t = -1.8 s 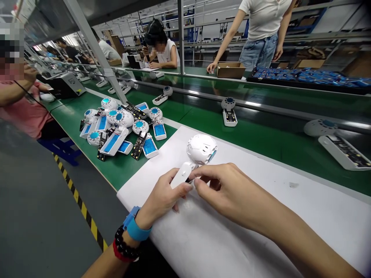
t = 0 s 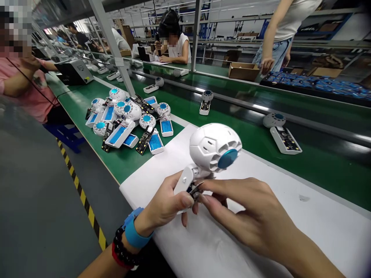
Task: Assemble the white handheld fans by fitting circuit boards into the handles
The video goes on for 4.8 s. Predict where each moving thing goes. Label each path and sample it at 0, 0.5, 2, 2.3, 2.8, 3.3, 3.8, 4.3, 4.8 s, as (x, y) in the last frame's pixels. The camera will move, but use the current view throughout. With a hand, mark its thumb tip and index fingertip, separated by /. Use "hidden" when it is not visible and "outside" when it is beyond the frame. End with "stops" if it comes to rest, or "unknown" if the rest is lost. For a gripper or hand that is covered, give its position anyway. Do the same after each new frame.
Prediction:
white handheld fan with circuit board: (199, 170) (204, 166) (198, 171) (201, 174) (203, 174) (195, 175) (206, 184) (211, 188) (209, 184)
left hand: (193, 195)/(203, 189) (193, 196)/(200, 182) (190, 170)/(200, 186) (195, 172)/(202, 184) (192, 171)/(208, 183) (175, 205)/(206, 198) (181, 222)/(212, 192) (188, 221)/(216, 201) (184, 216)/(216, 195)
right hand: (205, 195)/(193, 194) (209, 187)/(208, 181) (209, 170)/(201, 162) (202, 174)/(200, 178) (203, 175)/(198, 182) (212, 211)/(206, 194) (206, 258)/(179, 229) (195, 245)/(188, 232) (204, 247)/(183, 226)

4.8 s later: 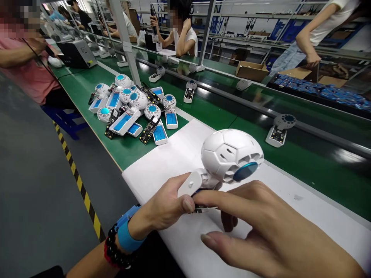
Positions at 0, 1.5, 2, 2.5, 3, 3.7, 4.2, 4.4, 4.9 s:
white handheld fan with circuit board: (213, 175) (205, 163) (215, 163) (191, 165) (183, 151) (260, 109) stops
white handheld fan with circuit board: (153, 124) hidden hidden hidden hidden (152, 117) (168, 159) (188, 165) (207, 153)
left hand: (194, 198)/(219, 185) (205, 179)/(207, 168) (225, 204)/(216, 182) (193, 160)/(197, 156) (183, 147)/(187, 144) (170, 131)/(151, 112) (156, 171)/(159, 146) (168, 183)/(183, 162) (202, 157)/(202, 172)
right hand: (208, 229)/(190, 208) (208, 161)/(200, 170) (202, 151)/(202, 161) (196, 162)/(182, 154) (185, 178)/(181, 158) (234, 141)/(232, 140) (197, 153)/(190, 158) (198, 149)/(197, 156) (234, 139)/(222, 136)

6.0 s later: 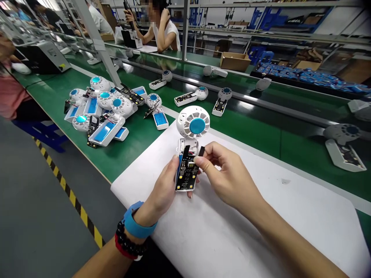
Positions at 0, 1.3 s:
white handheld fan with circuit board: (190, 149) (199, 164)
left hand: (180, 151)/(197, 160) (182, 193)/(200, 169)
right hand: (196, 156)/(203, 165) (190, 197)/(180, 181)

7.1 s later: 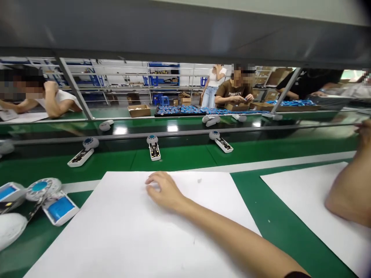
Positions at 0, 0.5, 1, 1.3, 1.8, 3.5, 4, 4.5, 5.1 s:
white handheld fan with circuit board: hidden (147, 229) (152, 198) (131, 183) (136, 184) hidden hidden (124, 204) (120, 193)
right hand: (142, 188)/(142, 184) (143, 178)/(139, 174) (156, 155)/(150, 154) (133, 184)/(145, 182) (138, 187)/(147, 188) unknown

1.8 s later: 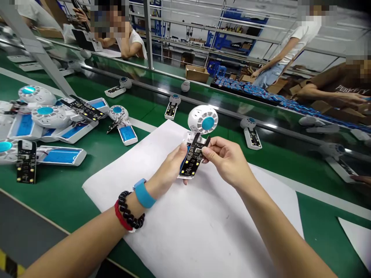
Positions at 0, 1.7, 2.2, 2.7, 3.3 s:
white handheld fan with circuit board: (196, 144) hidden hidden (175, 155) (173, 144)

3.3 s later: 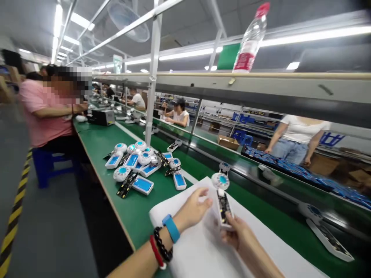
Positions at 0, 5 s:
right hand: (221, 207)/(221, 212) (315, 209)/(282, 196)

